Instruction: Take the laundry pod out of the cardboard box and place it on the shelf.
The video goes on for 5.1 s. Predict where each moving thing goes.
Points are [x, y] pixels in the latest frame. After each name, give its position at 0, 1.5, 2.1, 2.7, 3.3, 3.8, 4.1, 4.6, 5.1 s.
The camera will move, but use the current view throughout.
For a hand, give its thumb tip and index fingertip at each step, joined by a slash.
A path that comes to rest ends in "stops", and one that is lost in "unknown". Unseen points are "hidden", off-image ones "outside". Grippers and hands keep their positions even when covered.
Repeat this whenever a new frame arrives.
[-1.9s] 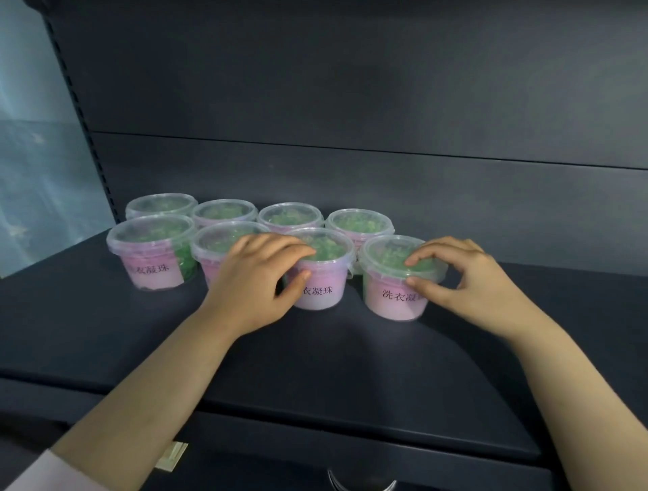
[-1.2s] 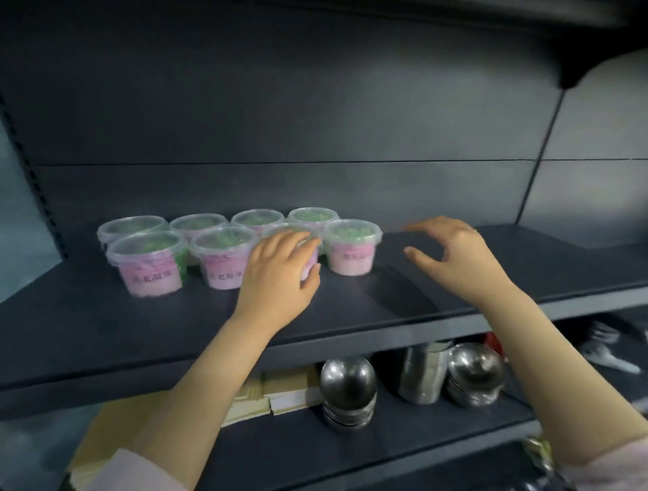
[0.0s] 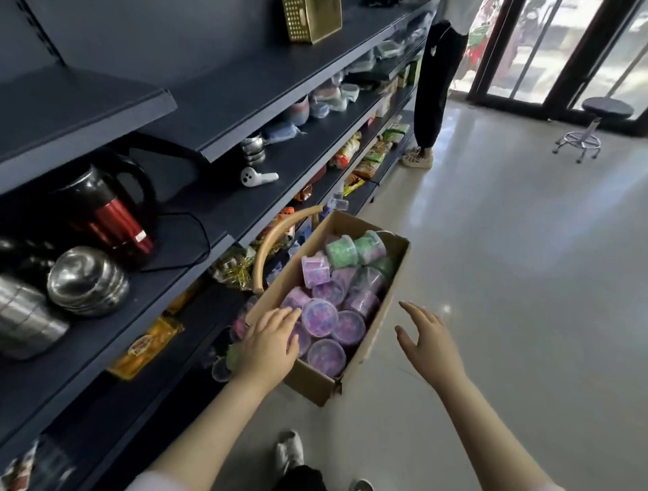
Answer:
clear tub of green laundry pods: [342, 251] [345, 228] [265, 250] hidden hidden hidden hidden hidden hidden
clear tub of green laundry pods: [370, 247] [364, 224] [315, 241] outside hidden hidden hidden hidden hidden
left hand: [296, 336]/[297, 309] [350, 247]/[337, 236] [261, 265]/[236, 262] outside unknown
right hand: [398, 328]/[401, 302] [374, 245]/[374, 237] [324, 239]/[324, 233] outside unknown

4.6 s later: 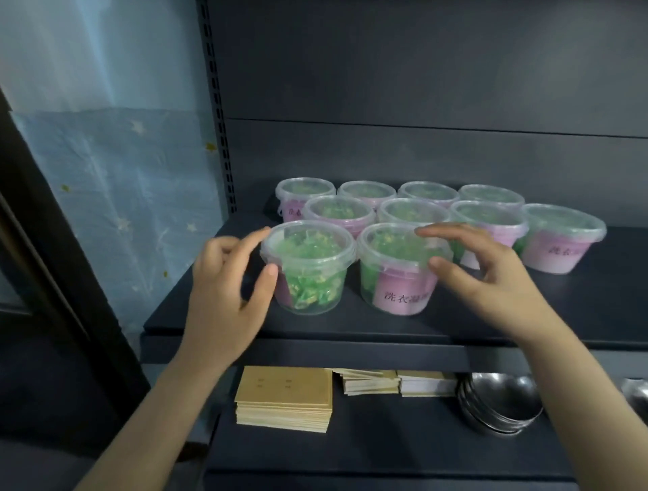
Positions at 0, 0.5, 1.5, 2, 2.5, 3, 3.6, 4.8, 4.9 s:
clear tub of green laundry pods: [401, 267] [395, 268] [387, 265] hidden hidden hidden hidden hidden hidden
left hand: [274, 264]/[271, 230] [283, 264]/[288, 246] [287, 259]/[291, 244] [533, 263]/[522, 233] outside outside outside outside outside
right hand: [423, 263]/[414, 239] [418, 265]/[407, 258] [405, 264]/[397, 250] outside unknown

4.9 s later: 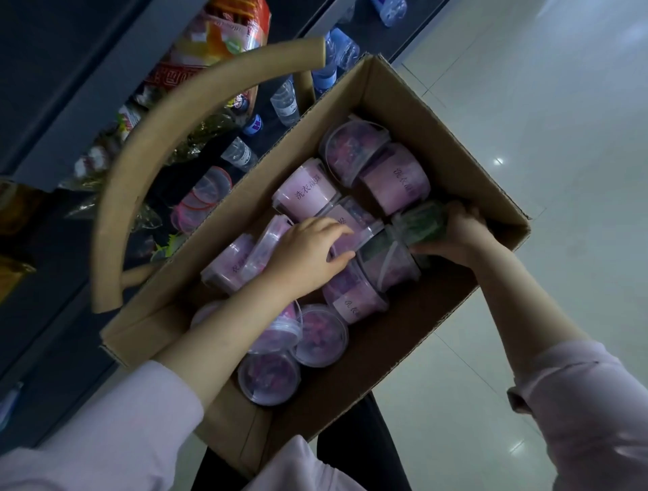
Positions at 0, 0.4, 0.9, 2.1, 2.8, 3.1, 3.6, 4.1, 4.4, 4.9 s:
clear tub of green laundry pods: [389, 259] [389, 259] [393, 261] [220, 313] hidden hidden hidden hidden hidden hidden
clear tub of green laundry pods: [420, 224] [429, 220] [490, 231] [372, 263] hidden hidden hidden hidden hidden hidden
left hand: [351, 253]/[346, 232] [350, 247]/[346, 228] [384, 251]/[407, 221] [169, 360]/[149, 339] unknown
right hand: [408, 250]/[448, 205] [416, 242]/[451, 198] [515, 252]/[529, 200] [414, 303]/[426, 241] unknown

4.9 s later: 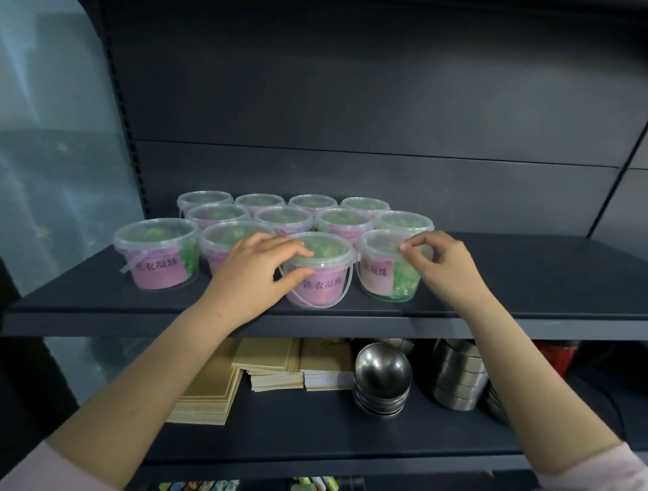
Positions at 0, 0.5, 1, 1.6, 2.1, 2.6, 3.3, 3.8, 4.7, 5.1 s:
left hand: [313, 270]/[310, 254] [312, 267]/[310, 248] [310, 255]/[308, 242] [318, 250]/[323, 239] [375, 235]/[370, 219] outside outside outside outside outside
right hand: [402, 243]/[401, 250] [394, 263]/[392, 253] [396, 260]/[389, 249] [390, 259]/[385, 246] [465, 247]/[458, 225] outside outside outside outside outside

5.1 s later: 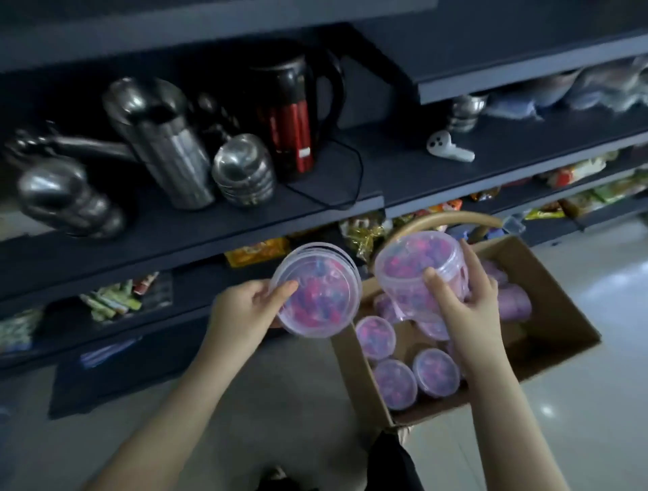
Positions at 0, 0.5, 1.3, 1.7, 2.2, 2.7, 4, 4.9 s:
clear tub of pink and blue laundry pods: [316, 291] outside outside outside outside outside outside outside
clear tub of pink and blue laundry pods: [421, 273] [75, 33] outside outside outside outside outside outside
left hand: [296, 284]/[291, 304] outside outside outside outside outside outside outside
right hand: [427, 272]/[460, 238] outside outside outside outside outside outside [98, 88]/[103, 21]

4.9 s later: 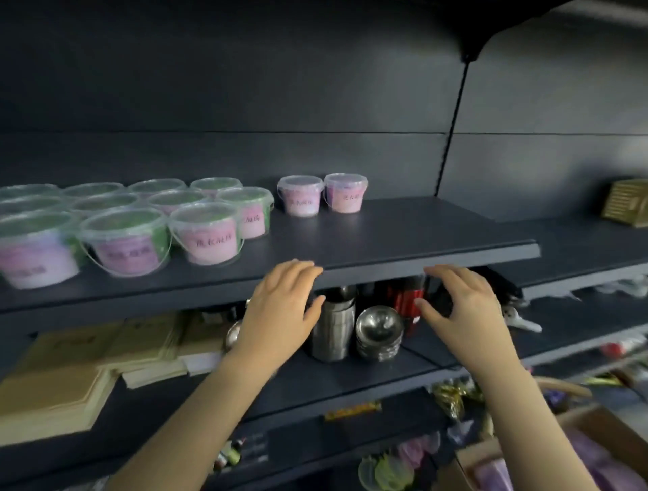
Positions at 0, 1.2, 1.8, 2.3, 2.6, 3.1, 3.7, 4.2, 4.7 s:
clear tub of pink and blue laundry pods: hidden outside outside outside outside outside [502, 397] [372, 380] [375, 242]
clear tub of pink and blue laundry pods: hidden outside outside outside outside outside [581, 409] [467, 359] [449, 223]
left hand: [319, 298]/[315, 271] outside/[535, 476] outside/[479, 472] outside/[472, 486] outside [529, 486]/[524, 489] [478, 390]/[473, 397] [331, 365]/[334, 374] [340, 220]/[342, 235]
right hand: [418, 302]/[427, 272] outside outside outside outside outside [621, 397]/[617, 396] [514, 333]/[505, 329] [468, 196]/[465, 189]

